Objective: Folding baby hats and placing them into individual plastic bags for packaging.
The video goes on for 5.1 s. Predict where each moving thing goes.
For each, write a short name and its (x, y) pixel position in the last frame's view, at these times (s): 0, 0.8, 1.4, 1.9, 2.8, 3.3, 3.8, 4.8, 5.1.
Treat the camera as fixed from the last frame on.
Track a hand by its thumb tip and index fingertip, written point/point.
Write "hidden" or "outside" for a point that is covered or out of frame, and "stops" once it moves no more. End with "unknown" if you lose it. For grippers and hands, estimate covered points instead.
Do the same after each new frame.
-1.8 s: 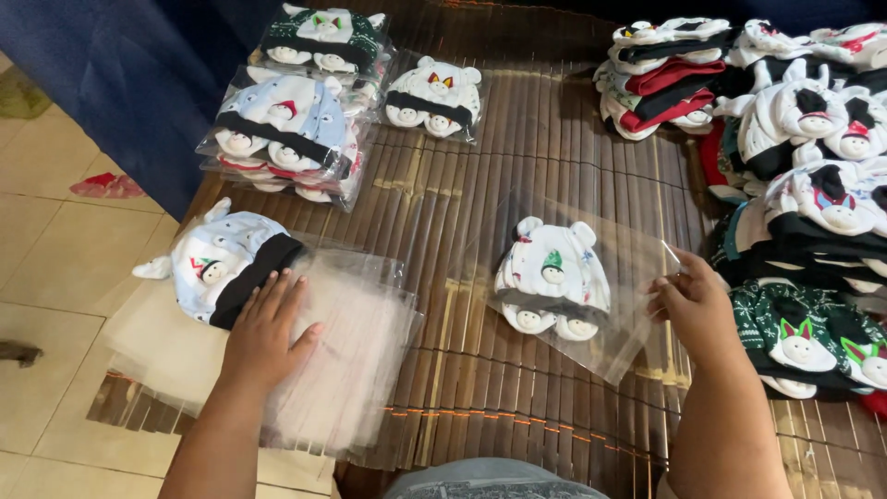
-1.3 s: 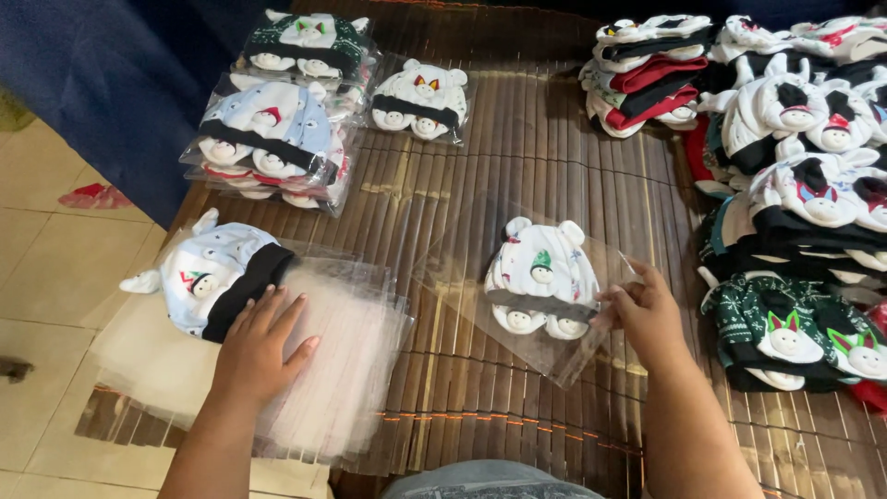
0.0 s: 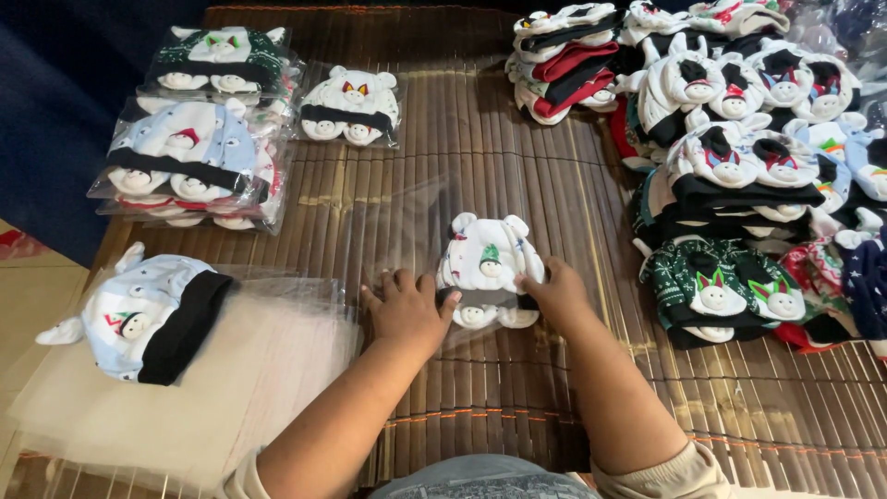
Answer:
white baby hat with matching booties: (489, 270) (556, 278) (561, 273) (549, 264) (550, 265) (550, 265) (568, 266) (602, 264) (581, 279)
clear plastic bag: (423, 256) (426, 286) (426, 286) (426, 286) (426, 285) (446, 279) (464, 254) (446, 235) (394, 234)
left hand: (455, 300)/(424, 290) (495, 305)/(520, 284) (537, 303)/(550, 292) (549, 303)/(565, 294) (480, 340)/(475, 315) (440, 365)/(438, 319) (467, 316)/(456, 301) (454, 317)/(456, 303) (451, 310)/(448, 286)
right hand: (521, 284)/(537, 272) (573, 281)/(605, 266) (573, 281)/(618, 271) (579, 294)/(578, 264) (556, 306)/(552, 277) (560, 314)/(556, 278) (583, 303)/(589, 266) (618, 300)/(631, 264) (612, 322)/(612, 282)

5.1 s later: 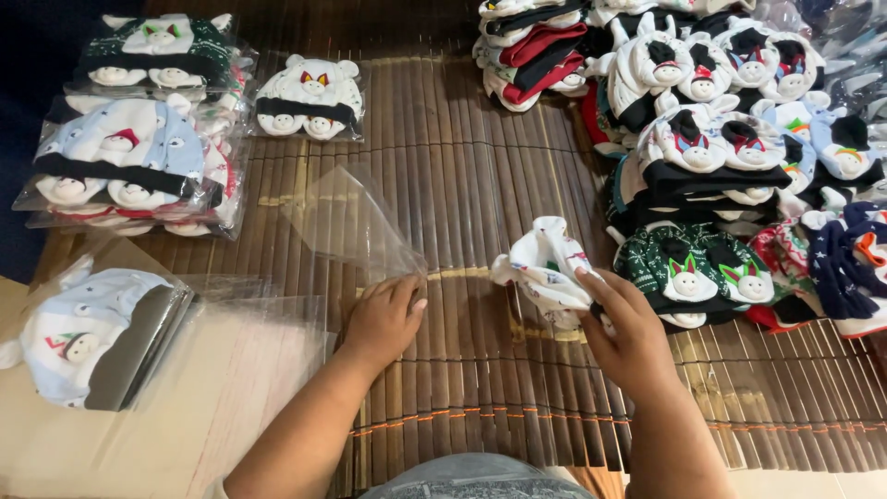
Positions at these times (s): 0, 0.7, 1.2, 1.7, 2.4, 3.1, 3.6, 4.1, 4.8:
white baby hat with matching booties: (549, 269) (520, 315) (551, 322) (572, 320) (603, 325) (554, 335) (544, 346) (549, 312) (508, 321)
clear plastic bag: (360, 229) (413, 246) (431, 259) (447, 261) (450, 248) (449, 250) (442, 246) (439, 241) (427, 252)
left hand: (422, 305)/(418, 280) (427, 317)/(437, 295) (448, 329)/(457, 303) (463, 319)/(473, 312) (487, 279)/(485, 280) (485, 299)/(481, 300) (495, 306)/(487, 308) (481, 301)/(475, 296) (483, 299)/(477, 293)
right hand: (580, 310)/(578, 270) (563, 355)/(543, 313) (591, 358)/(575, 317) (611, 359)/(597, 316) (654, 371)/(645, 320) (598, 362)/(573, 320) (581, 362)/(564, 322) (579, 317)/(582, 295) (526, 363)/(530, 313)

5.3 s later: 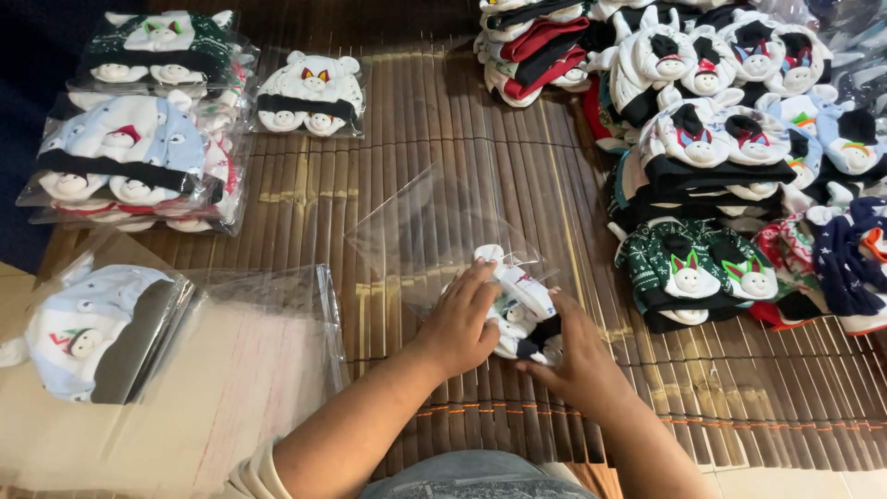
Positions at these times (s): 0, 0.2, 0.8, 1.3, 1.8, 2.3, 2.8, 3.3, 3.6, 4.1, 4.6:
white baby hat with matching booties: (513, 308) (516, 306) (493, 275) (474, 262) (476, 262) (461, 238) (460, 233) (456, 228) (453, 233) (455, 232) (464, 249)
clear plastic bag: (443, 247) (444, 248) (466, 251) (462, 254) (464, 254) (461, 249) (461, 247) (463, 247) (464, 256) (467, 256) (471, 278)
left hand: (489, 318)/(498, 290) (500, 317)/(515, 273) (533, 335)/(554, 291) (517, 325)/(538, 280) (523, 339)/(553, 304) (522, 334)/(550, 297) (522, 335)/(551, 298) (522, 354)/(533, 291) (422, 289)/(411, 263) (424, 289)/(402, 267) (403, 284)/(391, 257)
right hand: (521, 370)/(555, 295) (544, 363)/(558, 304) (535, 340)/(551, 312) (504, 334)/(524, 300) (503, 340)/(507, 309) (476, 291)/(466, 254) (455, 299)/(447, 268) (464, 317)/(463, 273) (554, 376)/(538, 369) (536, 251)/(539, 258) (540, 298)/(541, 301)

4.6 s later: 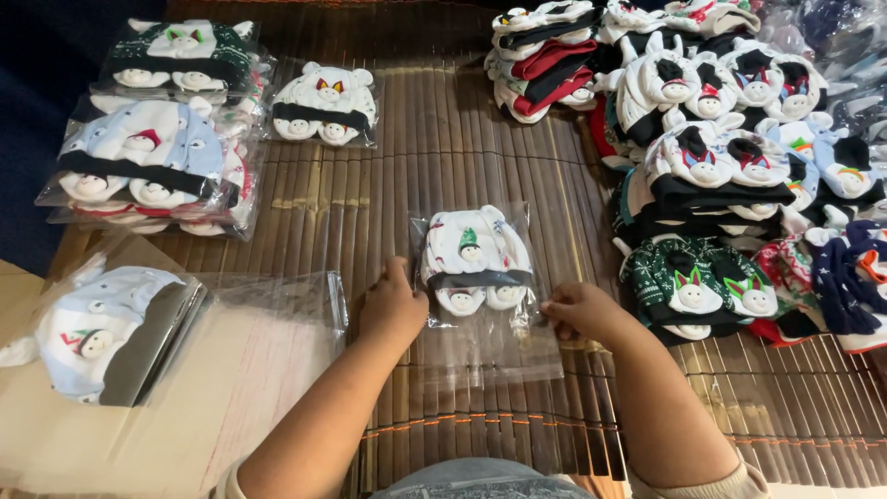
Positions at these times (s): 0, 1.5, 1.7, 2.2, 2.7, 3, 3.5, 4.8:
left hand: (413, 292)/(402, 265) (475, 263)/(464, 217) (478, 263)/(468, 216) (472, 327)/(472, 253) (473, 312)/(472, 253) (464, 328)/(468, 256) (414, 288)/(397, 287) (409, 317)/(409, 313)
right hand: (549, 310)/(549, 313) (480, 254)/(480, 220) (485, 259)/(493, 215) (504, 318)/(500, 260) (502, 308)/(500, 259) (507, 321)/(504, 260) (546, 301)/(553, 293) (544, 318)/(540, 316)

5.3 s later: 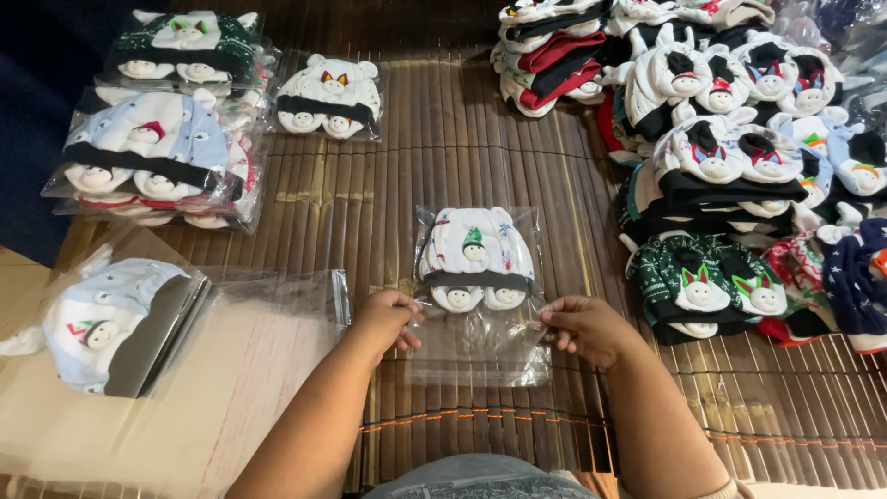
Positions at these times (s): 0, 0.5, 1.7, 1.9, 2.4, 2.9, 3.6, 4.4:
white baby hat with matching booties: (477, 258) (476, 258) (480, 248) (480, 254) (483, 258) (479, 263) (478, 268) (475, 277)
clear plastic bag: (478, 291) (479, 285) (481, 255) (481, 258) (483, 261) (481, 265) (478, 271) (475, 279)
left hand: (414, 309)/(417, 307) (411, 306)/(418, 305) (410, 300)/(410, 303) (417, 304)/(417, 305) (417, 306)/(417, 302) (412, 307)/(408, 307) (411, 287)/(408, 291) (417, 263)/(415, 267)
right hand: (549, 316)/(548, 313) (558, 308)/(554, 308) (555, 307)/(554, 299) (549, 311)/(548, 305) (549, 304)/(548, 307) (547, 306)/(552, 308) (543, 293)/(551, 295) (537, 267)/(543, 271)

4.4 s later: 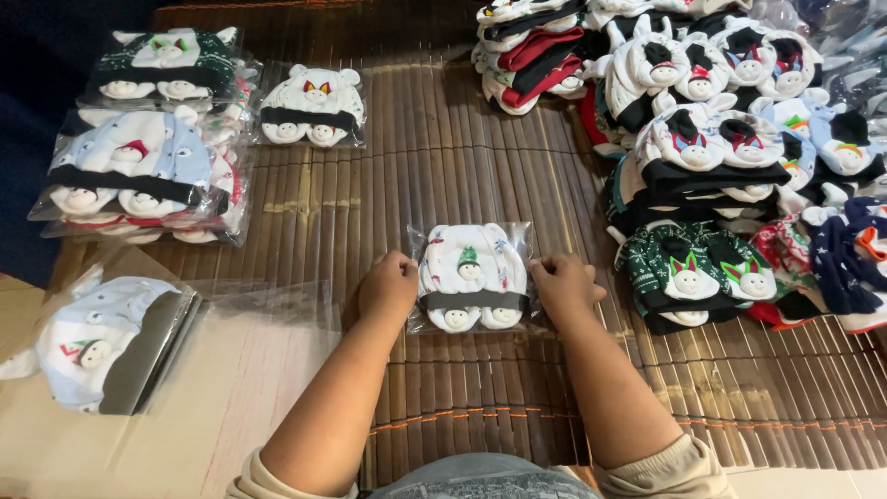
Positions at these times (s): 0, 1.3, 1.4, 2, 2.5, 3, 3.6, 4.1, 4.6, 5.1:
left hand: (412, 266)/(411, 269) (467, 274)/(469, 236) (467, 273)/(467, 235) (466, 268)/(466, 233) (466, 269)/(467, 235) (467, 272)/(464, 235) (470, 268)/(463, 232) (433, 246)/(433, 223) (423, 302)/(405, 303) (428, 279)/(442, 292)
right hand: (533, 264)/(539, 268) (478, 271)/(489, 236) (478, 270)/(489, 235) (476, 265)/(485, 232) (477, 266)/(486, 239) (477, 261)/(483, 235) (480, 263)/(482, 233) (495, 261)/(494, 227) (482, 339)/(465, 293) (487, 336)/(471, 294)

